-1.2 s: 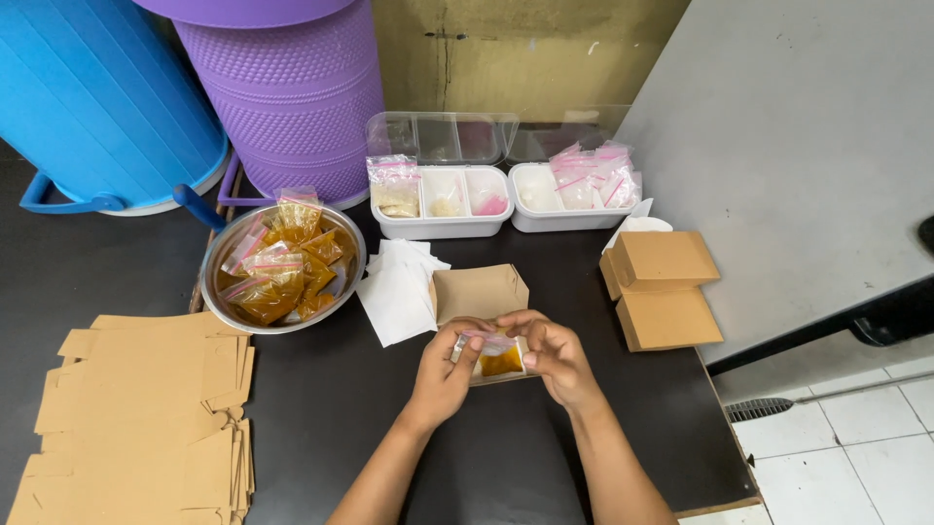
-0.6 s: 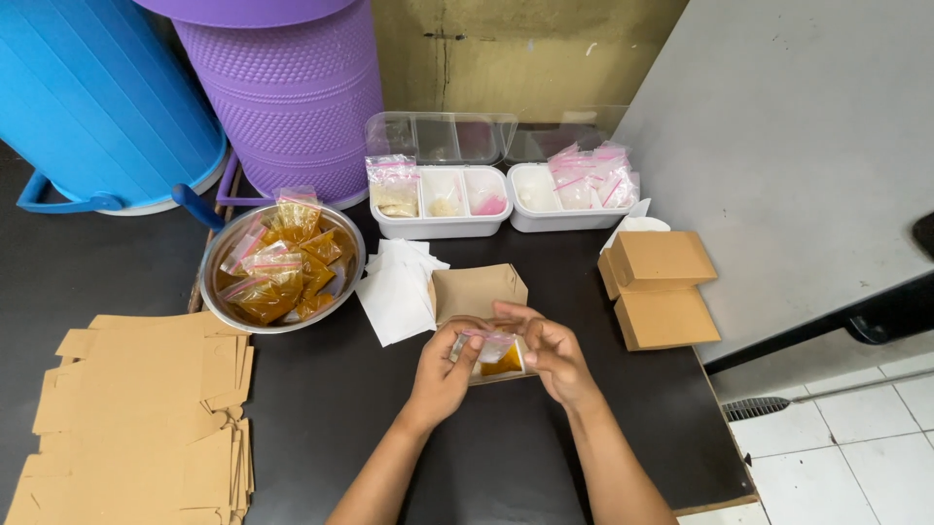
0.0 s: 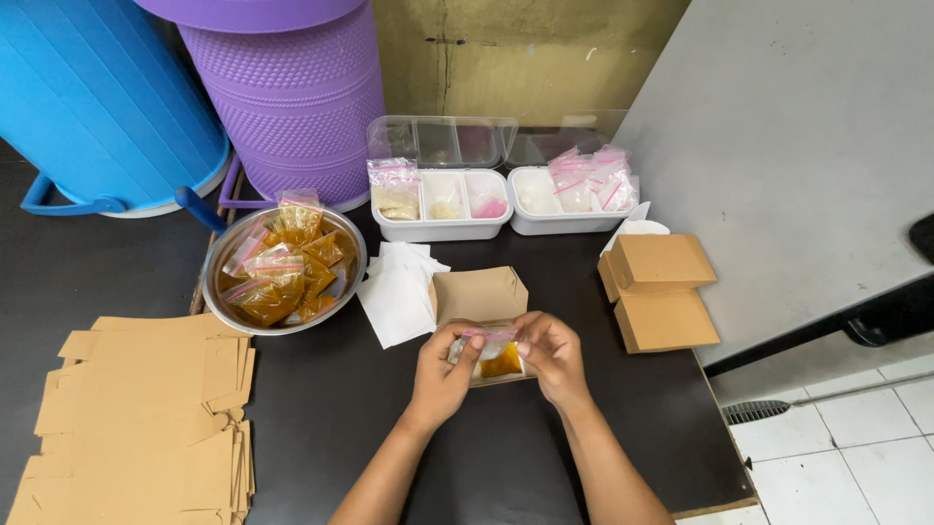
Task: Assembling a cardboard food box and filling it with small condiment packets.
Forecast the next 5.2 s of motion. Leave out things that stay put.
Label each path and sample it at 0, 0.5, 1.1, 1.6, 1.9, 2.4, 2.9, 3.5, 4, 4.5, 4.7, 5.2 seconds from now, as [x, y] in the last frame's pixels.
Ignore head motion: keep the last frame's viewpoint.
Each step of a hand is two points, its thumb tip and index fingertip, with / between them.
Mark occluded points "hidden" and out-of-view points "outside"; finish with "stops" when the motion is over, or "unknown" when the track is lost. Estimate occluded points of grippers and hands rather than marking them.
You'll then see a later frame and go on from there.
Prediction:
left hand: [482, 336]/[484, 335] [477, 331]/[480, 331] [495, 346]/[490, 332] stops
right hand: [515, 345]/[527, 342] [520, 382]/[552, 275] [506, 341]/[509, 338] [496, 345]/[499, 343] [504, 343]/[504, 345] [500, 342]/[501, 339] [497, 345]/[499, 344] [495, 345]/[498, 340] [495, 344]/[500, 342] [494, 349]/[499, 346] [495, 350]/[502, 351] [491, 349]/[498, 344]

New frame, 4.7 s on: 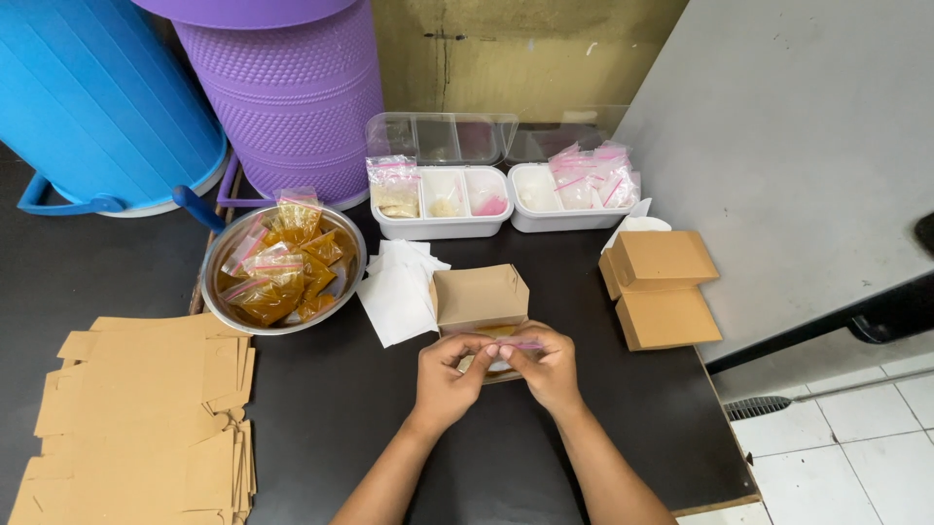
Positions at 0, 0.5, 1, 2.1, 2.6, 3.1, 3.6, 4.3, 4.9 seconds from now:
left hand: [497, 344]/[499, 340] [495, 343]/[499, 338] [501, 346]/[508, 338] [497, 345]/[502, 338] [480, 337]/[485, 337] [470, 329]/[476, 330] [476, 337]/[477, 321] [505, 342]/[502, 334] [499, 355]/[503, 355]
right hand: [495, 349]/[502, 350] [491, 348]/[498, 342] [498, 346]/[508, 344] [496, 347]/[504, 347] [491, 340]/[498, 338] [506, 335]/[511, 334] [511, 335]/[514, 338] [500, 346]/[502, 346] [507, 349]/[508, 364]

